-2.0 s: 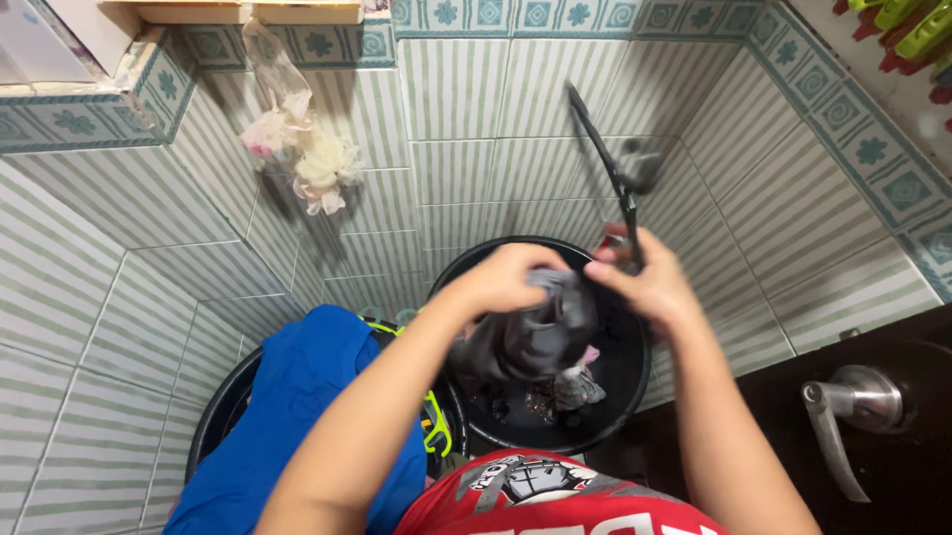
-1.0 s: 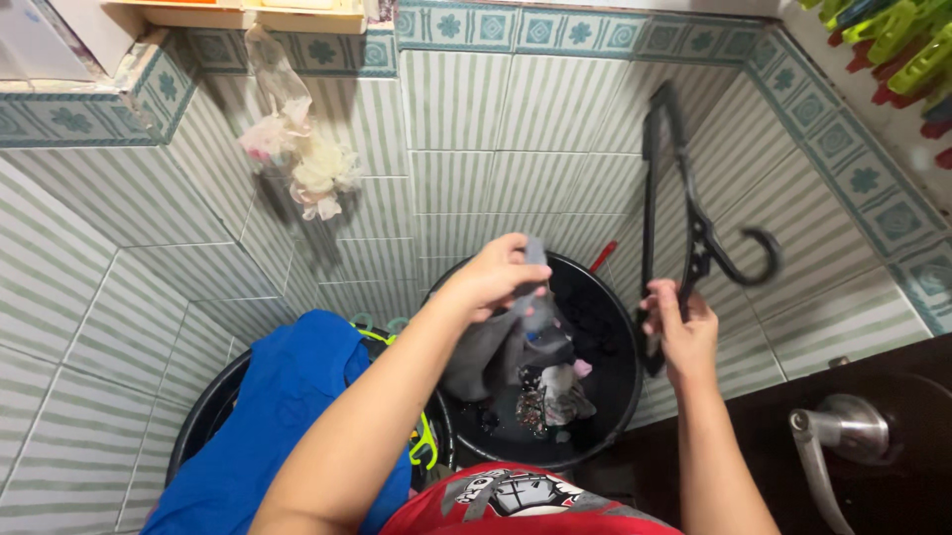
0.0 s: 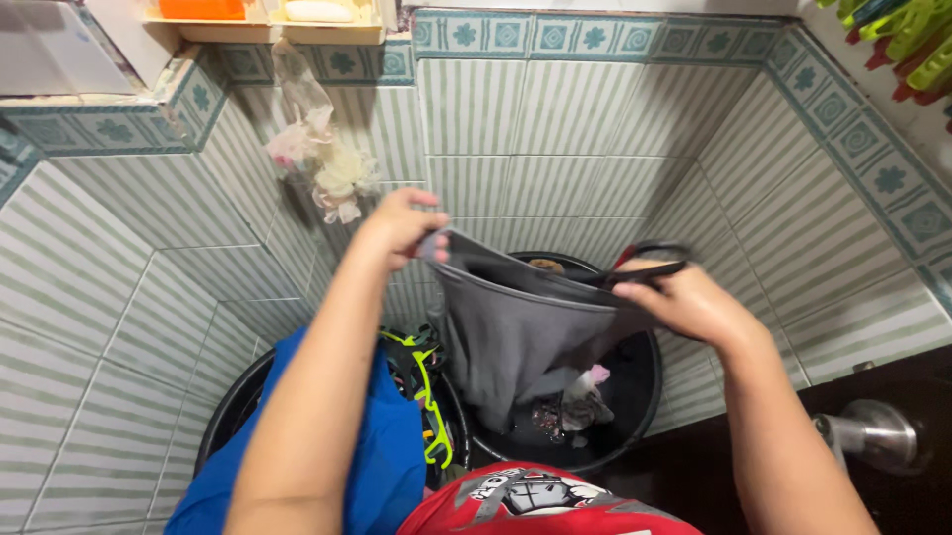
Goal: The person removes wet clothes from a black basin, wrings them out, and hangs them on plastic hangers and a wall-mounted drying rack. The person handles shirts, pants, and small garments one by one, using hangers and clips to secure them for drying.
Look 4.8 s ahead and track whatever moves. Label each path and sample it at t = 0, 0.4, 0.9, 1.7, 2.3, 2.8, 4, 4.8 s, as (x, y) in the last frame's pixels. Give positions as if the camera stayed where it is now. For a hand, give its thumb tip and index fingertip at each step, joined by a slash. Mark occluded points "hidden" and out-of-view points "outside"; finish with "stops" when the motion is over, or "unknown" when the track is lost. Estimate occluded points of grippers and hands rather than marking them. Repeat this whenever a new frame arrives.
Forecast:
gray tank top: (518, 339) (529, 298) (518, 225) (264, 439) (284, 472) (326, 418) stops
black plastic hanger: (588, 276) (560, 199) (541, 95) (344, 300) (412, 365) (417, 354) stops
navy sock with red heel and toe: (491, 403) (491, 403) (491, 403) (491, 403) (491, 403) (491, 403) (489, 399) (576, 357)
dark green sock: hidden hidden hidden hidden hidden hidden (580, 401) (618, 326)
floral underwear: (577, 407) (577, 407) (577, 407) (577, 407) (577, 407) (577, 407) (601, 357) (596, 348)
left hand: (446, 220)/(444, 206) (471, 200)/(456, 160) (458, 243)/(425, 210) (166, 422)/(112, 385) (367, 429)/(343, 397) (534, 386)/(530, 366) (514, 413)/(514, 396) (575, 353)/(580, 344)
right hand: (623, 286)/(624, 271) (564, 207)/(574, 208) (585, 87)/(575, 104) (388, 296)/(369, 306) (456, 361)/(459, 369) (599, 416)/(606, 409) (583, 408)/(593, 389) (611, 338)/(620, 310)

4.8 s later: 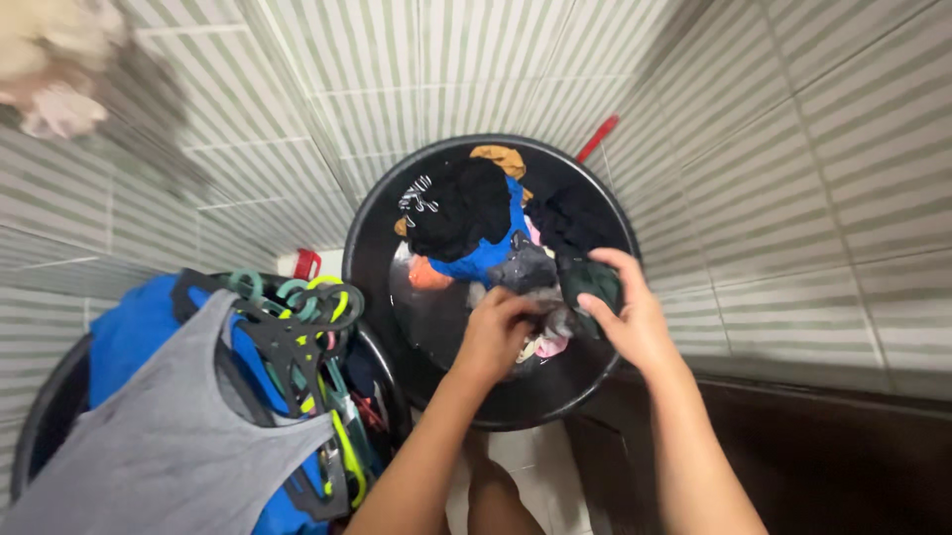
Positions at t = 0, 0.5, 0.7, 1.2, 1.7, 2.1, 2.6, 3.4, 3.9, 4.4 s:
navy sock with red heel and toe: (528, 320) (517, 296) (513, 286) (532, 247) (510, 216) hidden hidden hidden (468, 264) (452, 249)
dark green sock: (591, 285) (549, 243) (541, 250) (595, 157) (522, 172) (488, 202) (491, 223) (497, 263) (469, 378) (442, 491)
floral underwear: (556, 324) (501, 280) (510, 261) (539, 203) (462, 184) hidden hidden (449, 166) (504, 201) (649, 234)
left hand: (525, 324)/(532, 310) (493, 309)/(468, 241) (525, 322)/(496, 264) (518, 313)/(482, 241) (494, 134)/(485, 149) (604, 358)/(607, 343) (558, 390)/(555, 380) (356, 143)/(476, 133) (454, 214)/(472, 170) (480, 283)/(476, 287)
right hand: (578, 305)/(593, 260) (523, 266)/(560, 212) (561, 240)/(540, 243) (590, 162)/(549, 137) (536, 186)/(536, 163) (411, 168)/(432, 197) (414, 315)/(442, 318) (478, 334)/(491, 236) (620, 220)/(627, 203) outside

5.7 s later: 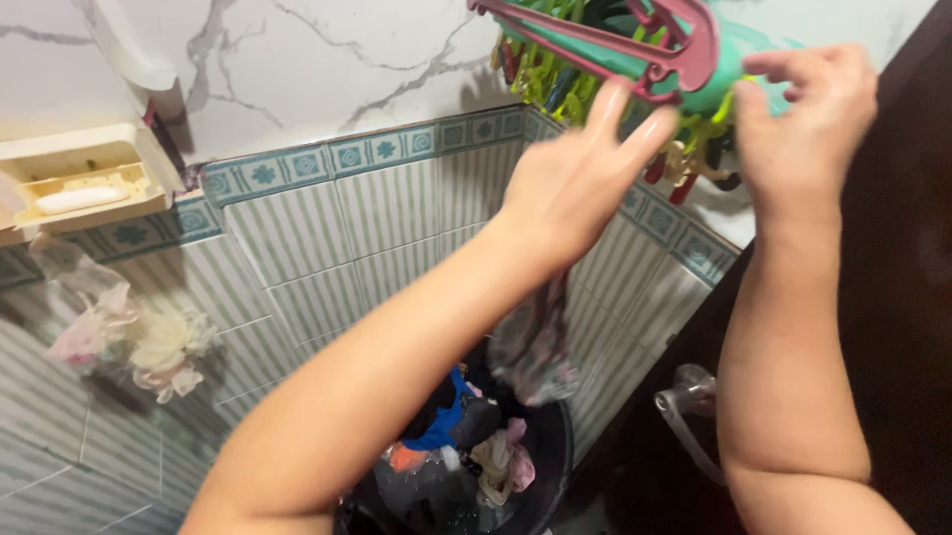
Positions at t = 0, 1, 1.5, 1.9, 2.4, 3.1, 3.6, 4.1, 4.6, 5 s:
lime green clip hanger: (720, 113) (690, 83) (646, 57) (629, 57) (618, 68) (613, 45) (565, 194) (468, 286) (234, 266) (217, 267)
navy sock with red heel and toe: hidden hidden hidden hidden hidden hidden hidden hidden (310, 352) (261, 382)
floral underwear: (535, 342) (480, 302) (516, 294) (459, 269) (535, 478) stops
bunch of pink and teal hangers: (632, 45) (597, 28) (557, 18) outside outside outside outside (613, 72) (613, 72) hidden
left hand: (607, 169)/(660, 115) (609, 114)/(680, 84) (589, 125)/(617, 99) (577, 99)/(597, 92) (569, 70)/(588, 64) (539, 17)/(549, 14) (566, 21)/(573, 16) (503, 185)/(554, 144) (281, 358)/(248, 313) (210, 381)/(191, 343)
right hand: (755, 94)/(757, 64) (682, 115)/(711, 75) (637, 87)/(655, 82) (624, 70)/(645, 72) (632, 73)/(653, 68) outside (645, 183)/(650, 181) (512, 255)/(512, 258) (353, 225)/(353, 234) (336, 231)/(336, 233)

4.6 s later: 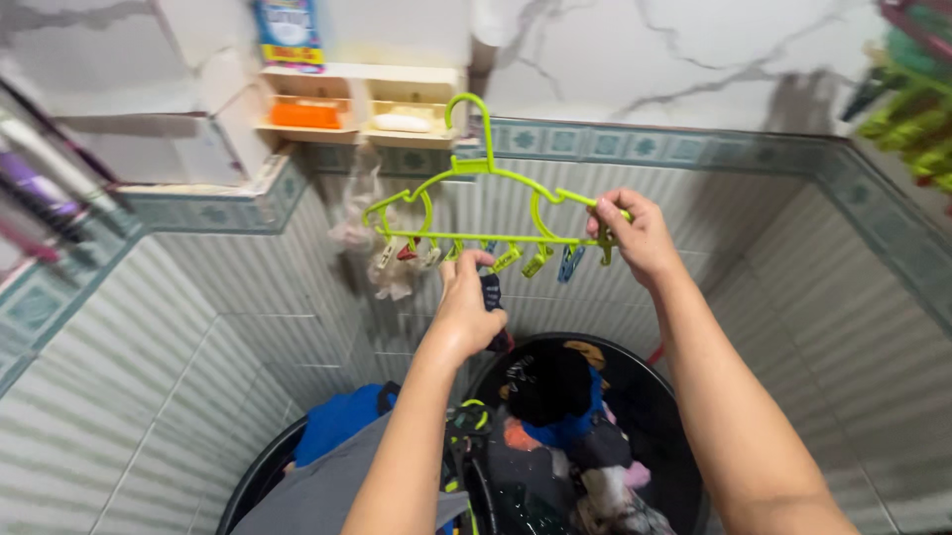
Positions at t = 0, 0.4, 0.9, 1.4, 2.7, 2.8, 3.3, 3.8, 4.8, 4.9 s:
lime green clip hanger: (488, 208) (458, 200) (451, 189) (446, 179) (455, 187) stops
navy sock with red heel and toe: (492, 305) (439, 312) (472, 311) (460, 313) (436, 286) (430, 272) stops
dark green sock: (531, 496) (531, 496) (531, 496) hidden hidden hidden hidden (548, 474) (564, 493) (575, 492)
floral underwear: (643, 520) (643, 520) (643, 520) (643, 520) (643, 520) (645, 519) (654, 515) (633, 516) (645, 466) (647, 470)
left hand: (497, 308)/(486, 256) (423, 299)/(419, 260) (452, 282)/(447, 268) (448, 278)/(439, 269) (431, 262)/(417, 243) (440, 283)/(412, 255) (555, 445)/(545, 410) (552, 525)/(551, 503) (570, 527)/(567, 519) (575, 517)/(572, 509)
right hand: (601, 205)/(595, 214) (566, 204)/(562, 205) (537, 240)/(536, 241) (439, 225)/(447, 226) (468, 254)/(462, 252) (491, 283)/(486, 283) (618, 514)/(621, 512) (656, 526)/(661, 518) (621, 517)/(617, 499) (620, 519)/(617, 507)

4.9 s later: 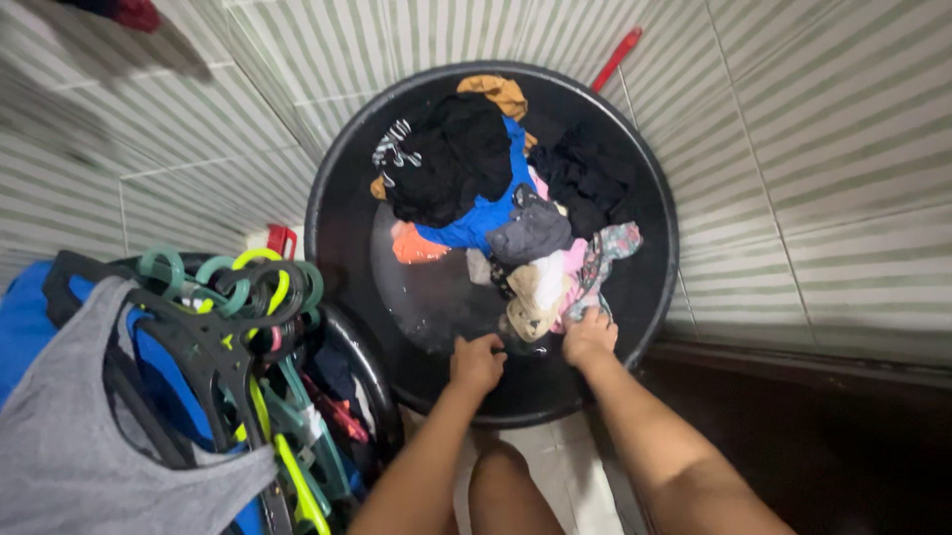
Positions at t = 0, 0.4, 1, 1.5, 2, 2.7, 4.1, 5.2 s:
dark green sock: (498, 339) (496, 344) (522, 282) hidden hidden hidden hidden hidden
floral underwear: (602, 265) (609, 273) (670, 359) hidden hidden hidden hidden hidden
pink underwear: (573, 290) (572, 306) (604, 324) (652, 257) (414, 364) (367, 327) (268, 256) (102, 61)
left hand: (503, 360)/(499, 347) (501, 364)/(484, 306) (569, 349)/(508, 240) (614, 312)/(588, 180) unknown
right hand: (565, 337)/(562, 320) (556, 329)/(573, 303) (713, 269)/(677, 267) (714, 173)/(575, 129) unknown

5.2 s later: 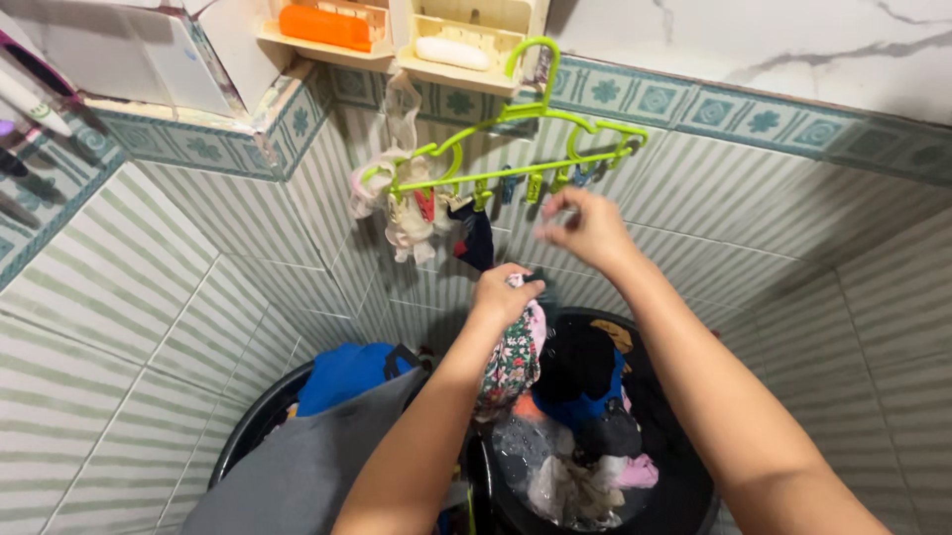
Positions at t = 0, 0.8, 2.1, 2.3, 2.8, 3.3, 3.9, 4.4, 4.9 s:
lime green clip hanger: (513, 149) (521, 168) (507, 157) stops
dark green sock: (535, 282) (486, 241) (507, 228) stops
floral underwear: (510, 361) (485, 321) (521, 353) (516, 364) (522, 374) (533, 355) (479, 344) (482, 332) (463, 338)
pink underwear: (534, 320) (498, 281) (538, 304) (579, 317) (620, 326) (590, 342) (593, 338) (613, 323) (610, 307)
left hand: (542, 287)/(529, 275) (495, 249)/(494, 237) (502, 279)/(497, 256) (521, 327)/(529, 287) (537, 315)/(557, 304) (594, 320)/(584, 290) (536, 313)/(534, 292) (528, 307)/(531, 287) (527, 299)/(526, 275)
right hand: (536, 242)/(547, 223) (520, 219)/(520, 197) (556, 300)/(553, 291) (604, 267)/(584, 271) (636, 261)/(610, 263) (617, 316)/(608, 293) (673, 320)/(692, 314) (697, 274)/(692, 249) (675, 251)/(677, 237)

